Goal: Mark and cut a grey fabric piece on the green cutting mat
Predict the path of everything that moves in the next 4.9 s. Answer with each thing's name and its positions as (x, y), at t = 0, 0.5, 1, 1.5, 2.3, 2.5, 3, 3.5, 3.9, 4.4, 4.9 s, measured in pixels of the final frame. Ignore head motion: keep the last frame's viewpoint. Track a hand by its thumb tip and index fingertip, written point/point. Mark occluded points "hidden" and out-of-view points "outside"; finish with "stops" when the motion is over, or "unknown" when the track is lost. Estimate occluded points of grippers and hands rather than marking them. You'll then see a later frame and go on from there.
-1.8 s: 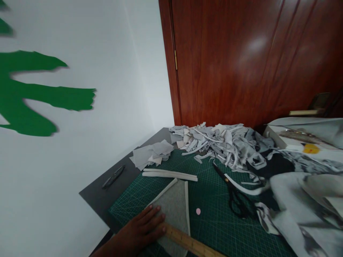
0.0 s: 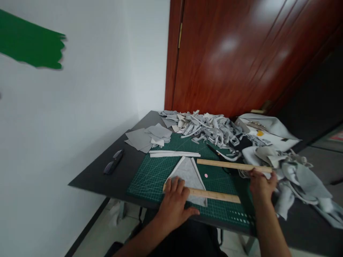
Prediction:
wooden ruler: (236, 166) (245, 164) (222, 160) (208, 165) (182, 169) (182, 167) (193, 163) (196, 162) (197, 163) (199, 163) (203, 164)
left hand: (199, 216)/(189, 193) (189, 196)/(190, 197) (188, 193)/(191, 193) (190, 190)/(187, 181) (193, 187)/(185, 181) (194, 180)/(188, 169) (179, 164)/(180, 159) (172, 161)/(176, 158) (169, 161)/(178, 157) (174, 160)/(176, 157) (171, 159)/(175, 157)
right hand: (255, 170)/(270, 172) (259, 171)/(269, 180) (242, 168)/(250, 171) (229, 170)/(235, 173) (192, 173)/(191, 164) (186, 173)/(186, 168) (199, 166)/(199, 163) (199, 164)/(198, 164) (202, 164)/(200, 165) (195, 165)/(191, 161) (207, 166)/(202, 166)

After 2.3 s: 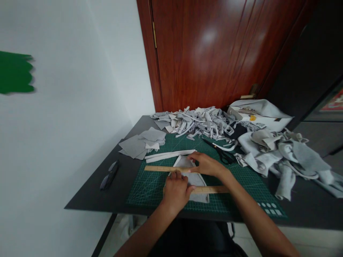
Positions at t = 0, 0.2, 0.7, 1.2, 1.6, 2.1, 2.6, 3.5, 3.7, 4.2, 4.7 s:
wooden ruler: (203, 190) (203, 190) (203, 190) (203, 190) (203, 190) (203, 190) (203, 190) (203, 190) (203, 190) (201, 190) (203, 164)
wooden ruler: (180, 170) (180, 168) (191, 161) (194, 160) (196, 161) (197, 160) (201, 160) (203, 157) (203, 154) stops
grey fabric piece with curled edges: (189, 178) (189, 178) (188, 177) (186, 176) (186, 178) (186, 177) (186, 177) (190, 176) (189, 175) (186, 171) (178, 179)
left hand: (195, 186)/(186, 181) (195, 178)/(187, 169) (177, 165)/(178, 159) (171, 163)/(174, 160) (167, 165)/(176, 158) (172, 162)/(174, 159) (169, 162)/(173, 159) (193, 181)/(188, 166) (187, 181)/(186, 166) (182, 170)/(178, 160) (180, 182)/(182, 165)
right hand: (191, 172)/(189, 163) (185, 172)/(185, 168) (198, 163)/(198, 160) (198, 161)/(197, 161) (201, 161)/(199, 162) (194, 163)/(190, 160) (206, 161)/(202, 162) (200, 156)/(201, 157) (203, 154)/(204, 154) (192, 199)/(194, 191) (203, 166)/(200, 168)

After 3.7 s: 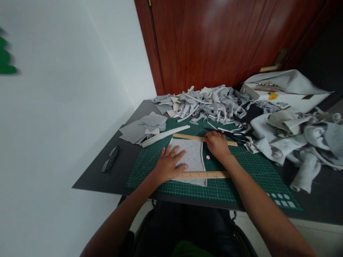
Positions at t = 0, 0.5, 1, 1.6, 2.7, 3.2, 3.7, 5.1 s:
wooden ruler: (202, 175) (199, 176) (203, 150) (193, 153) (195, 165) (192, 166) (194, 166) (195, 171)
grey fabric piece with curled edges: (188, 161) (185, 157) (175, 165) (174, 167) (182, 165) (185, 166) stops
left hand: (186, 167)/(185, 152) (181, 156)/(177, 146) (178, 168)/(181, 150) (178, 160)/(180, 149) (186, 168)/(182, 162) (187, 169)/(192, 165) (187, 168)/(188, 169) (210, 198)/(200, 173)
right hand: (204, 139)/(206, 139) (190, 185)/(192, 177) (202, 152)/(200, 155) (194, 157)/(185, 156) (196, 157)/(197, 161) (210, 157)/(207, 157) (213, 155)/(210, 153) (188, 164)/(180, 163)

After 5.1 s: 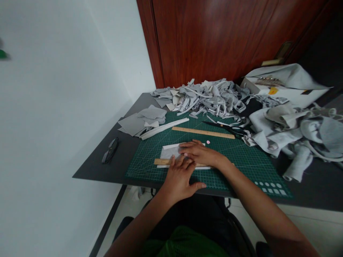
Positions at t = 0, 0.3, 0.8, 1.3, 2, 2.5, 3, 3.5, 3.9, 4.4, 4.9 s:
wooden ruler: (193, 163) (194, 165) (193, 171) (192, 170) (189, 170) (188, 169) (188, 168) (189, 168) stops
left hand: (207, 186)/(198, 164) (209, 194)/(197, 165) (208, 203)/(198, 170) (205, 200)/(197, 170) (182, 173)/(192, 171) (169, 165)/(169, 167) (165, 163)/(166, 165) (197, 183)/(187, 162) (207, 199)/(189, 161) (206, 196)/(188, 161) (204, 195)/(187, 166)
right hand: (186, 156)/(179, 155) (191, 153)/(180, 150) (191, 153)/(180, 150) (191, 153)/(180, 151) (188, 169)/(185, 166) (190, 168)/(186, 167) (190, 166)/(188, 167) stops

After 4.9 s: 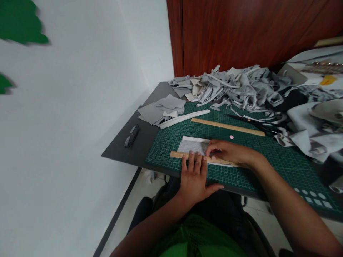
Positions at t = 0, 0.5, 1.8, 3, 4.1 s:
left hand: (224, 188)/(206, 158) (223, 193)/(205, 160) (222, 194)/(210, 160) (228, 201)/(211, 161) (224, 198)/(212, 160)
right hand: (212, 157)/(208, 159) (213, 158)/(206, 159) (209, 147)/(199, 143) (203, 149)/(197, 142) (211, 146)/(203, 138)

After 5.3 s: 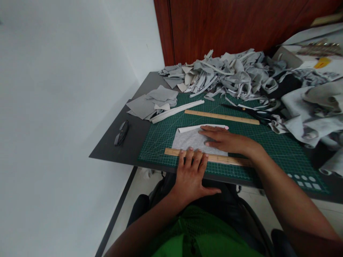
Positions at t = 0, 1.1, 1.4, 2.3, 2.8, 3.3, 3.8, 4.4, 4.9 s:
wooden ruler: (221, 116) (221, 116) (221, 116) (221, 116) (221, 116) (221, 118) (198, 148) (196, 142) (195, 139)
right hand: (207, 143)/(197, 133) (206, 145)/(197, 134) (206, 146)/(197, 134) (206, 145)/(197, 133) (200, 138)/(196, 129) (225, 121)/(222, 119) (208, 144)/(209, 145) (201, 142)/(194, 143) (199, 140)/(198, 140)

